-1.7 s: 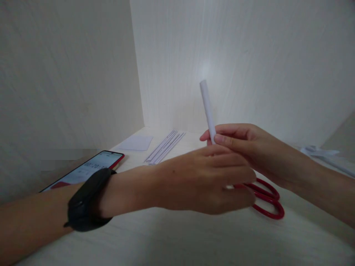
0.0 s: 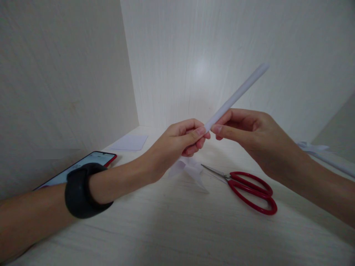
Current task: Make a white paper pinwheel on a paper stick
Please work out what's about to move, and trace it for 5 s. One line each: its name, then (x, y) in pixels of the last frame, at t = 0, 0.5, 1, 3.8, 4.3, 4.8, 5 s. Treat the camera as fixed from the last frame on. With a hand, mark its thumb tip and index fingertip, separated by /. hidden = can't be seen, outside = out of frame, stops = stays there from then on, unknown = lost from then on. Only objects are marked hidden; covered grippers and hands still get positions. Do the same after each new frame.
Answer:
rolled white paper stick: (210, 125) (213, 127) (213, 132) (199, 161) (200, 163) stops
brown tape strip: hidden hidden hidden hidden hidden (291, 232) (245, 211)
left hand: (211, 129)/(206, 140) (214, 129)/(210, 149) (218, 131)/(218, 153) (207, 165)/(200, 180) (203, 172)/(212, 181) (221, 190)/(210, 183) (227, 193)/(219, 191)
right hand: (209, 127)/(212, 134) (207, 131)/(209, 129) (209, 134)/(208, 133) unknown

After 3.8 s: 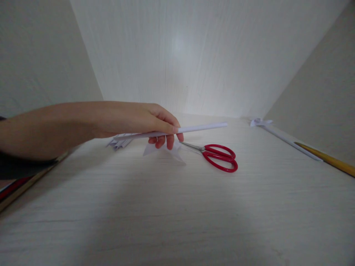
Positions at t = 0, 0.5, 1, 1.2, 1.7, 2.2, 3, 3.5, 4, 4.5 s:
rolled white paper stick: (172, 132) (173, 134) (173, 136) (174, 136) (169, 133) (164, 122) (166, 119) (169, 123) (169, 125) (170, 118)
red-handled scissors: (210, 153) (210, 153) (210, 153) (210, 153) (210, 153) (224, 154) (246, 152) (239, 158) (238, 158) (239, 162)
brown tape strip: hidden hidden (244, 180) (213, 171) (193, 155) (185, 142) (192, 138) (197, 141) (197, 144) (191, 121)
left hand: (179, 135)/(173, 150) (176, 142)/(185, 150) (193, 156)/(183, 152) (197, 157)/(191, 158) (195, 154)/(185, 152) (192, 142)/(177, 139) (194, 136)/(183, 139) (200, 139)/(189, 142) (200, 142)/(187, 144) (193, 131)/(188, 122)

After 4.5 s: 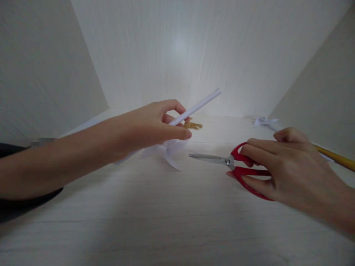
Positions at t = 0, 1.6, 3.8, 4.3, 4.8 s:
rolled white paper stick: (172, 123) (188, 158) (165, 132) stops
red-handled scissors: (241, 166) (231, 185) (225, 175) stops
brown tape strip: (192, 126) (215, 135) hidden hidden hidden
left hand: (194, 137)/(190, 126) (195, 177)/(214, 141) (186, 149)/(188, 139) (180, 148)/(183, 140) (181, 147)/(187, 140)
right hand: (236, 166)/(246, 166) (229, 188)/(233, 183) unknown

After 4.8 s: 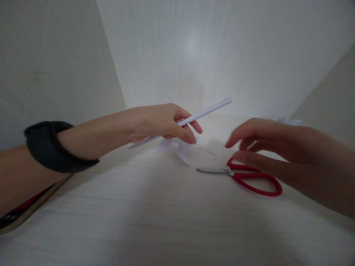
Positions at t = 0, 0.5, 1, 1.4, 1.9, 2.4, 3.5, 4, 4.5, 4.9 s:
rolled white paper stick: (181, 123) (177, 124) (183, 119) (188, 114) (189, 106) (200, 122) (196, 114) (196, 111) (195, 111) (200, 113)
small snippet of tape: hidden hidden (205, 131) (202, 123) (196, 110) hidden (201, 116) hidden hidden hidden
left hand: (196, 141)/(201, 135) (193, 140)/(200, 132) (197, 134)/(211, 134) (194, 127)/(213, 117) (202, 119)/(199, 111) (213, 138)/(202, 122) (202, 111)/(209, 113) (199, 107)/(209, 110) (202, 119)/(206, 110) (210, 128)/(209, 118)

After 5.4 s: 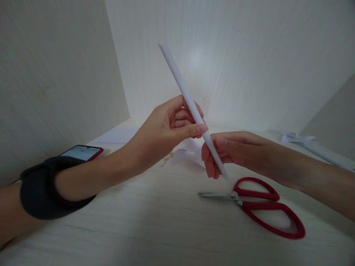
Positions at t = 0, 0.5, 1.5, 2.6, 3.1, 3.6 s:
rolled white paper stick: (200, 122) (182, 134) (176, 144) (179, 139) (154, 134) (153, 129)
white paper pinwheel head: (189, 152) (189, 152) (189, 152) (201, 154) (203, 158) (195, 146)
left hand: (211, 129)/(204, 120) (180, 106)/(183, 102) (187, 146)/(191, 145) (202, 132)/(205, 131) (165, 124)/(167, 126) (171, 126)/(180, 121)
right hand: (208, 143)/(208, 168) (222, 149)/(218, 154) (199, 143)/(198, 136) (201, 155)/(203, 154) (201, 161)/(205, 161) (213, 142)/(199, 151)

